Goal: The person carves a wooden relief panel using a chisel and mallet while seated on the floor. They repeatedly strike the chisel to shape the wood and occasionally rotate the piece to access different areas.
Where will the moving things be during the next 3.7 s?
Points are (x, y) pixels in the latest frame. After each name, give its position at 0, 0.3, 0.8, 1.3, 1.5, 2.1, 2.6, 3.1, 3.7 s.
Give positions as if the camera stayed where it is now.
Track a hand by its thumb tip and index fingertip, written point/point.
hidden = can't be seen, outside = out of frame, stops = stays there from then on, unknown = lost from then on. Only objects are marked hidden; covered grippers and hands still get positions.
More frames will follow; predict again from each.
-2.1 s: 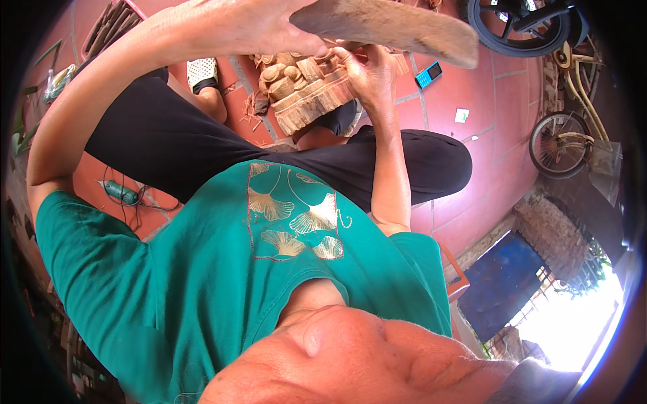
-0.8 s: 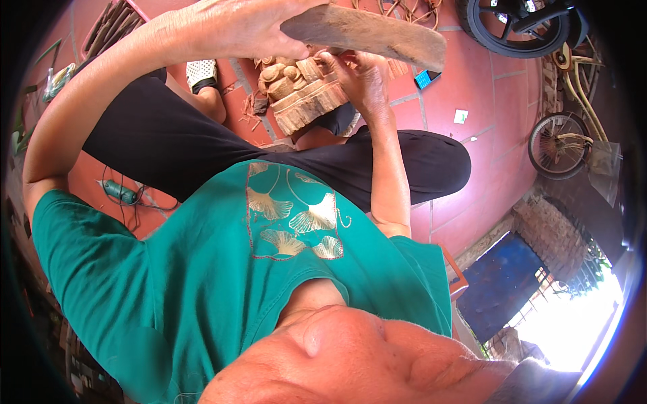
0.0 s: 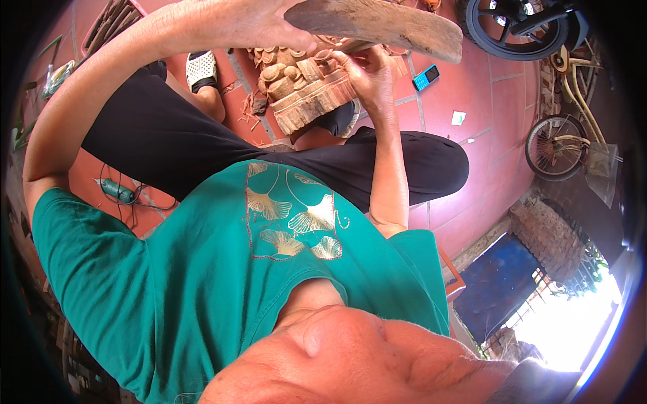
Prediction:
carving chisel: (350, 47) (366, 46) (367, 52) (356, 58) (355, 54) (366, 48) (352, 58) (351, 52) (349, 51)
left hand: (303, 41)/outside (302, 37)/outside (302, 40)/outside (307, 53)/(309, 7) (315, 50)/(310, 6) (302, 38)/outside (307, 56)/(305, 13) (301, 46)/(305, 2) (310, 40)/outside
right hand: (332, 53)/(342, 49) (354, 51)/(363, 42) (352, 57)/(358, 49) (343, 60)/(348, 54) (341, 58)/(347, 51) (352, 53)/(359, 45) (339, 59)/(344, 51) stops

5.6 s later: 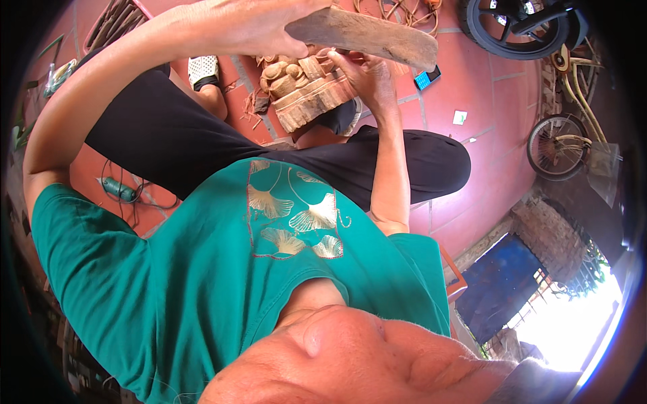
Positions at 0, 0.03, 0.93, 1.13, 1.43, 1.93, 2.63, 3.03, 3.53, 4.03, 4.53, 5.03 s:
long flat wooden mallet: (326, 26) (326, 25) (325, 21) (330, 21) (322, 9) (193, 18) (195, 15) (197, 16) (203, 10) outside outside (260, 26)
carving chisel: (342, 53) (342, 52) (335, 48) (337, 48) (347, 40) (363, 37) (357, 41) (355, 41) (344, 35) (332, 27) (312, 34) (318, 25)
left hand: (303, 49)/(303, 9) (300, 48)/(301, 8) (301, 48)/(297, 7) (306, 48)/(299, 6) (306, 21)/outside (237, 18)/outside (189, 34)/outside (193, 37)/outside (210, 28)/outside outside (297, 30)/outside (285, 56)/(266, 27)
right hand: (330, 56)/(336, 48) (331, 56)/(337, 48) (322, 56)/(329, 47) (323, 54)/(329, 45) (332, 48)/(339, 34) (349, 39)/(358, 34) (341, 42)/(353, 36) (338, 45)/(351, 38) (326, 39)/(340, 31) (312, 34)/(329, 30) (297, 45)/(310, 31) (300, 41)/(315, 22)

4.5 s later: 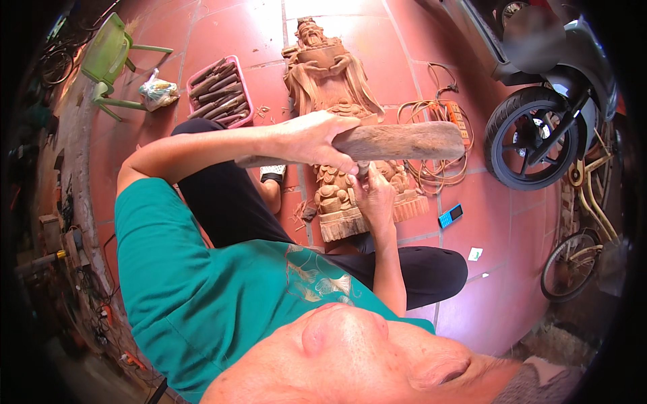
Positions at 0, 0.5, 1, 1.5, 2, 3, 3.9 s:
long flat wooden mallet: (359, 142) (331, 159) (309, 157) (288, 137) (306, 147) (306, 147) (311, 154)
carving chisel: (363, 172) (369, 165) (376, 158) (371, 160) (383, 162) (373, 167) (389, 164)
left hand: (352, 172)/(353, 134) (340, 187)/(334, 160) (321, 184)/(316, 148) (294, 169)/(292, 155) (315, 176)/(311, 158) (313, 174)/(310, 154) (319, 179)/(315, 156)
right hand: (351, 177)/(362, 169) (353, 175)/(368, 162) (360, 167)/(372, 160) (356, 168)/(370, 161) (368, 169)/(376, 164) (357, 173)/(371, 169) (374, 163)/(385, 161)

